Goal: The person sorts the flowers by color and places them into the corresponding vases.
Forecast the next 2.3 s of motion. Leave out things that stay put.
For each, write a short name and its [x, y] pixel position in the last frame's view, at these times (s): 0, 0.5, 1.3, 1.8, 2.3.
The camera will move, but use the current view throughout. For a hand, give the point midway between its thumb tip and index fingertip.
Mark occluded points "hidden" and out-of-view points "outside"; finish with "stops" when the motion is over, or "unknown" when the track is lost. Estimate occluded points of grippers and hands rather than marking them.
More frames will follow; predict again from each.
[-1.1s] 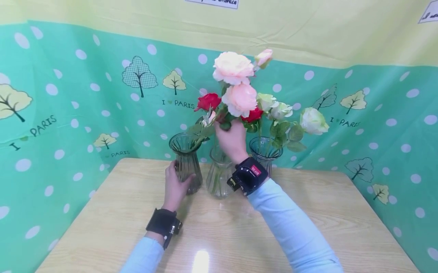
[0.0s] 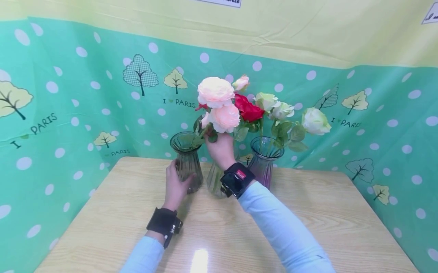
pink rose bunch: [220, 107] [208, 114] [205, 113] [191, 118] [191, 118]
right hand: [203, 133] [198, 139] [200, 136] [195, 144] [195, 145]

